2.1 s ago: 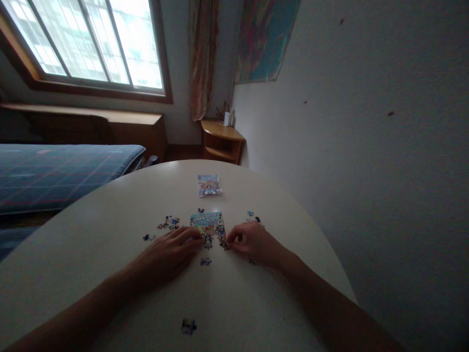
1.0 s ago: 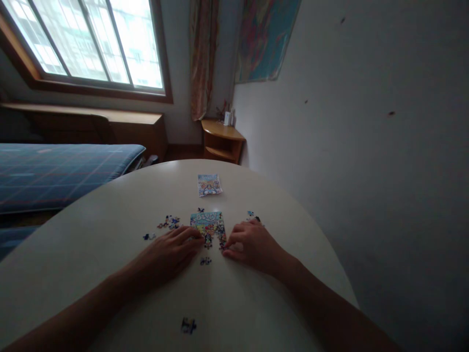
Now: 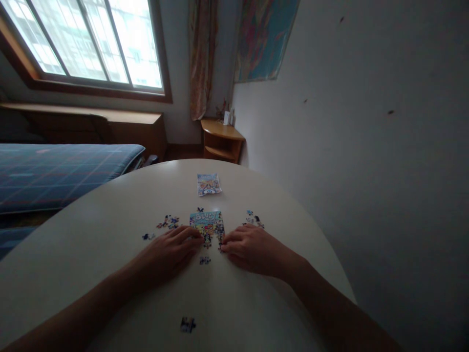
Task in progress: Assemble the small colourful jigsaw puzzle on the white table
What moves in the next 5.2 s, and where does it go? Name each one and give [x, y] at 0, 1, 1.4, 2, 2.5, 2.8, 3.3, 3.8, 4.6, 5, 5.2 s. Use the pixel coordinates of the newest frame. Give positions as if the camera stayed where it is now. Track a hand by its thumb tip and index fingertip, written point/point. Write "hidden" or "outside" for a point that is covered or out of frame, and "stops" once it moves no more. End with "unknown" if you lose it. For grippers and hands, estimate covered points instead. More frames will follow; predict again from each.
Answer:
reddish puzzle piece: hidden hidden hidden [251, 220] [246, 218] [237, 224] stops
small colourful puzzle piece: hidden hidden hidden hidden hidden hidden [251, 221] [251, 221] [243, 221] [236, 223] [230, 225]
right hand: [229, 255]/[221, 255] [227, 257]/[226, 254] [226, 257]/[223, 245] [221, 246]/[222, 247] [245, 218]/[249, 219] [241, 221]/[244, 223] [260, 228]/[260, 224] [262, 230]/[262, 227] [246, 225]/[238, 220] [236, 225]/[234, 221] [231, 227]/[230, 224]

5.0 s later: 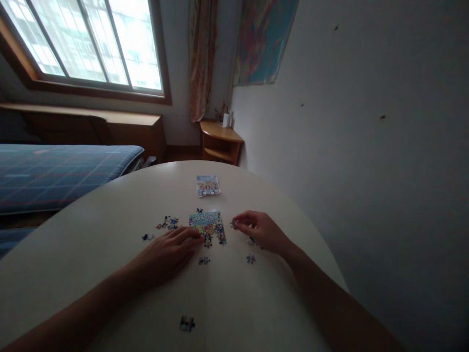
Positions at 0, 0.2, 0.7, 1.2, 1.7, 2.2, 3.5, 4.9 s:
small colourful puzzle piece: [234, 224] [229, 226] [204, 226] [202, 239] [210, 231] [208, 234] [216, 233] [214, 232]
left hand: [191, 248]/[204, 245] [190, 247]/[203, 245] [185, 238]/[195, 237] [188, 240]/[195, 239] [190, 242]/[198, 241] stops
right hand: [234, 226]/[232, 222] [230, 228]/[229, 225] [205, 230]/[202, 226] [205, 244]/[198, 240] [211, 237]/[206, 231] [209, 241]/[206, 235] [217, 241]/[215, 232] [217, 244]/[213, 233]

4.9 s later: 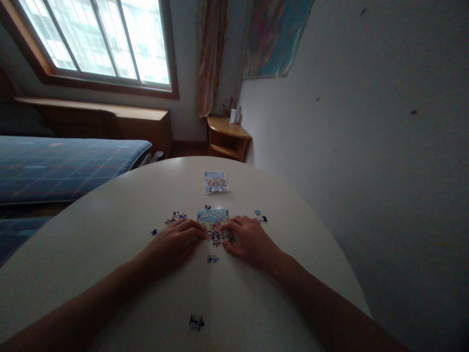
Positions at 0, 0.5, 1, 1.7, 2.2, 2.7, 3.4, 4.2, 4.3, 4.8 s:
blue and yellow puzzle piece: hidden hidden hidden hidden hidden [175, 219] [177, 237] [176, 239] [176, 239] hidden
red patterned puzzle piece: hidden hidden hidden hidden hidden hidden hidden [175, 221] [177, 220] [206, 235]
left hand: [196, 238]/[205, 239] [197, 239]/[207, 239] [194, 237]/[205, 238] [174, 220]/[175, 211] [182, 222]/[185, 220] [179, 218]/[178, 218] [179, 233]/[177, 234] [169, 221]/[169, 222] [176, 223]/[176, 224] [203, 237]/[205, 238]
right hand: [225, 242]/[221, 231] [239, 232]/[234, 220] [258, 218]/[254, 217] [248, 217]/[244, 211] [249, 215]/[246, 209] [249, 215]/[245, 209] [249, 215]/[246, 209] [249, 215]/[246, 209] [249, 215]/[245, 209] [244, 212]/[243, 214]

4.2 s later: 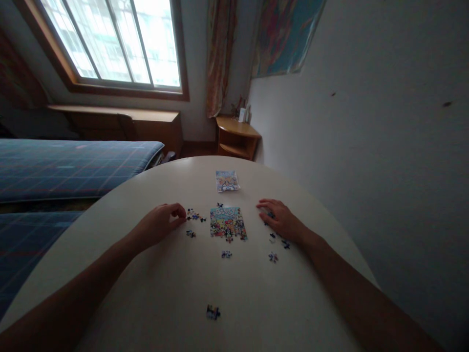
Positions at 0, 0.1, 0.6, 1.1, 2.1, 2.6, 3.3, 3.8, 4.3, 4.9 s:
red patterned puzzle piece: [190, 217] [191, 216] [219, 232] [220, 233] stops
navy and white puzzle piece: [173, 227] [173, 227] [173, 227] [173, 227] [173, 227] hidden hidden hidden [181, 224] [183, 221]
left hand: [184, 217]/[184, 218] [191, 219]/[191, 220] [216, 233]/[218, 235] [217, 236]/[218, 236] [219, 237]/[220, 237] [209, 232]/[213, 231] [191, 232]/[193, 233] [175, 224]/[176, 221] [178, 224]/[179, 225] [173, 214]/[175, 215]
right hand: [261, 213]/[257, 207] [261, 214]/[256, 208] [256, 210]/[254, 212] [231, 243]/[227, 240] [232, 243]/[225, 240] [234, 245]/[223, 239] stops

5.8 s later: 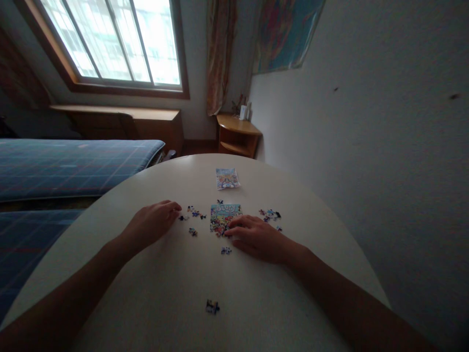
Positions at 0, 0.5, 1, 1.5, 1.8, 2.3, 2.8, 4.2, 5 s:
blue and pink puzzle piece: [226, 250] [226, 250] [226, 250] [225, 252] [226, 255] [225, 257] [218, 252] [217, 238] [219, 240]
left hand: [177, 212]/[180, 212] [177, 208]/[179, 207] [175, 210]/[174, 212] [202, 239]/[213, 228] [207, 249]/[224, 236] [210, 253]/[226, 236] [208, 242]/[226, 239] [214, 238]/[220, 230] [211, 241]/[222, 230]
right hand: [235, 243]/[226, 236] [255, 218]/[249, 213] [253, 220]/[249, 221] [226, 258]/[226, 251] [229, 257]/[228, 253] [227, 258]/[225, 257] [219, 253]/[218, 251] [229, 260]/[222, 246] [228, 252]/[223, 248]

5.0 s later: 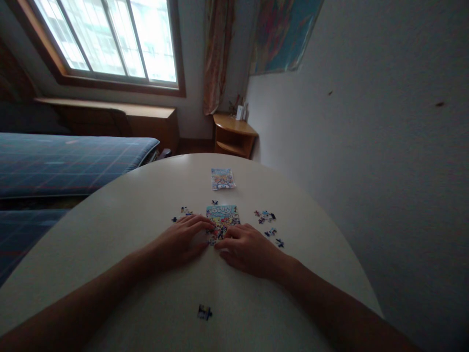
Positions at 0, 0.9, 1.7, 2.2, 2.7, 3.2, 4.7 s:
left hand: [205, 243]/[215, 231] [172, 204]/[173, 196] [175, 192]/[176, 183] [178, 193]/[181, 186] stops
right hand: [222, 254]/[217, 250] [276, 201]/[273, 201] [267, 196]/[267, 192] [263, 198]/[261, 196] [263, 197]/[261, 195] [263, 197]/[261, 195] [264, 264]/[256, 253]

